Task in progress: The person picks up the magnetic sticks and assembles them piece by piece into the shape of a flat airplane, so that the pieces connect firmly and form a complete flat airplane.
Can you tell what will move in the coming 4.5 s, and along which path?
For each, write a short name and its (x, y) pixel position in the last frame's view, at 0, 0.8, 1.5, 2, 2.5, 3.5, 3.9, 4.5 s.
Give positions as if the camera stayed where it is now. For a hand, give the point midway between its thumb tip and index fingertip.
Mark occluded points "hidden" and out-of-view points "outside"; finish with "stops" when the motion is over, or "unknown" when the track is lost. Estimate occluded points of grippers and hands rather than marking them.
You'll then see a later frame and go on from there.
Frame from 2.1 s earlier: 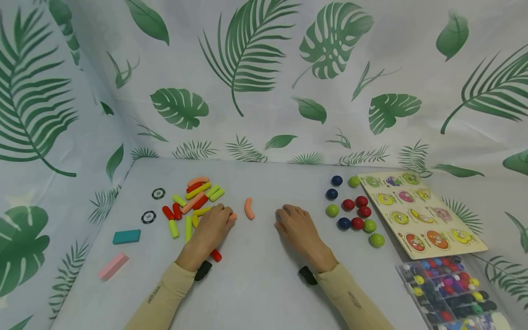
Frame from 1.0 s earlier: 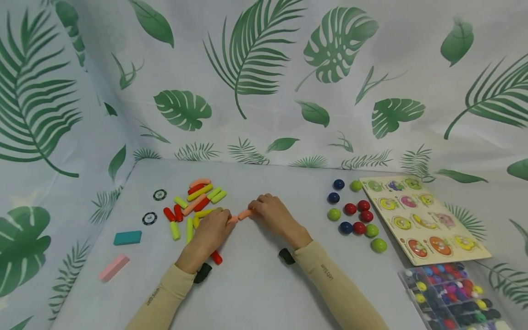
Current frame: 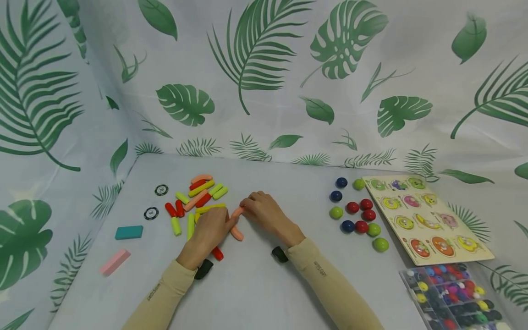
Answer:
short red magnetic stick: (218, 254) (218, 254) (216, 251) (221, 249) (266, 226) (275, 227) (273, 217) (259, 209)
left hand: (242, 222) (238, 220) (226, 243) (230, 249) (272, 228) (245, 210) (245, 215) (244, 215)
right hand: (252, 210) (251, 214) (291, 214) (295, 214) (300, 215) (288, 227) (285, 220) (272, 211)

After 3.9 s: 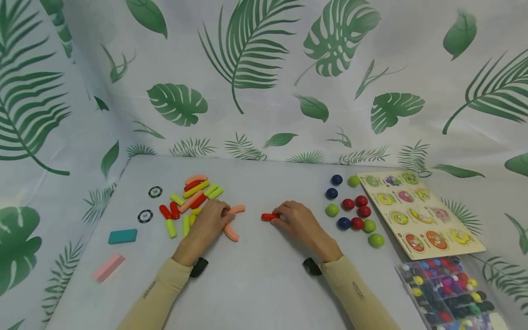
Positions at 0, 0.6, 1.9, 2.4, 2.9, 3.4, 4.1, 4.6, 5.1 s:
short red magnetic stick: (270, 216) (255, 208) stops
left hand: (241, 215) (241, 215) (210, 200) (209, 202) (208, 204) (203, 207) (212, 201) (210, 203) (212, 198)
right hand: (281, 219) (268, 211) (285, 212) (291, 213) stops

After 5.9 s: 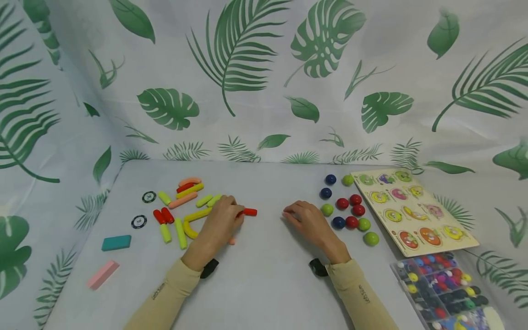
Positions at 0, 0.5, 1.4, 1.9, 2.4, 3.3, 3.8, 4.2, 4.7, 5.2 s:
short red magnetic stick: hidden (272, 237) (262, 237) (262, 236) (256, 238) (251, 241) stops
left hand: (252, 214) (282, 237) (245, 239) (245, 241) (250, 238) (251, 242) (248, 239) (243, 235) (249, 241) (247, 238)
right hand: (292, 214) (298, 211) (286, 220) (276, 236) (270, 239) (264, 242) (264, 242) (265, 241) (299, 215) (333, 207)

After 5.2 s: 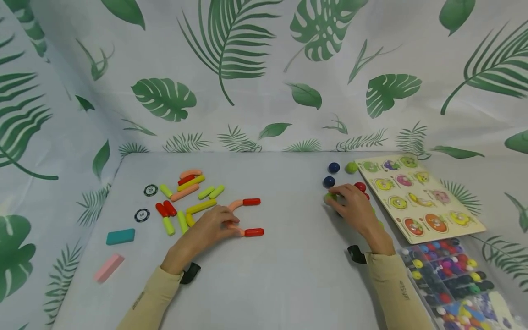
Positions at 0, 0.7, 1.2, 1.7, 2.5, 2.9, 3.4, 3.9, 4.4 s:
green magnetic ball: (330, 198) (328, 198) (303, 201) (271, 201) (266, 202) stops
dark blue magnetic ball: (342, 213) (342, 213) (342, 213) (342, 213) (342, 213) (342, 213) (342, 213) (344, 212) (324, 215)
left hand: (250, 230) (241, 217) (246, 209) (254, 203) (255, 204) (253, 205) (254, 223) (260, 238) (259, 237)
right hand: (336, 197) (337, 198) (311, 200) (280, 201) (274, 202) (285, 201) (333, 204) (351, 210) (331, 214)

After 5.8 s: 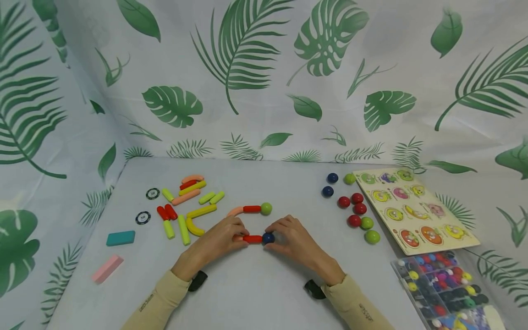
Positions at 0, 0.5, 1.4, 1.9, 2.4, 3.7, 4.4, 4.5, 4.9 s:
short red magnetic stick: (253, 239) (250, 241) (237, 239) stops
green magnetic ball: (266, 209) (266, 209) (253, 209) stops
dark blue magnetic ball: (268, 238) (254, 240) stops
short lime magnetic stick: (207, 197) (207, 197) (207, 197) (207, 197) (207, 197) (219, 195) (287, 232) stops
left hand: (257, 241) (254, 241) (243, 240) (242, 239) (219, 206) (229, 198) (293, 232) (294, 233) (281, 221)
right hand: (275, 240) (279, 222) (269, 210) (275, 211) (283, 213) (287, 215) (308, 217) (310, 218) (305, 221)

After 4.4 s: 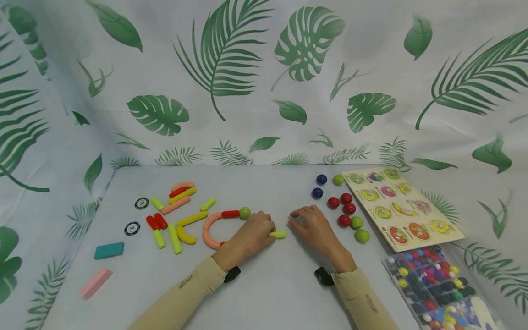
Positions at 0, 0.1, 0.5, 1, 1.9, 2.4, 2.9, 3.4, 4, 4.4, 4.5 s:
short lime magnetic stick: (277, 235) (279, 236) (278, 236) (275, 236) (254, 200) (242, 199) (243, 201) stops
left hand: (283, 234) (284, 236) (271, 224) (242, 214) stops
right hand: (298, 219) (300, 220) (295, 223) (284, 235) (262, 201) (253, 200) (253, 198) (284, 194) (328, 190) (323, 192) (322, 192)

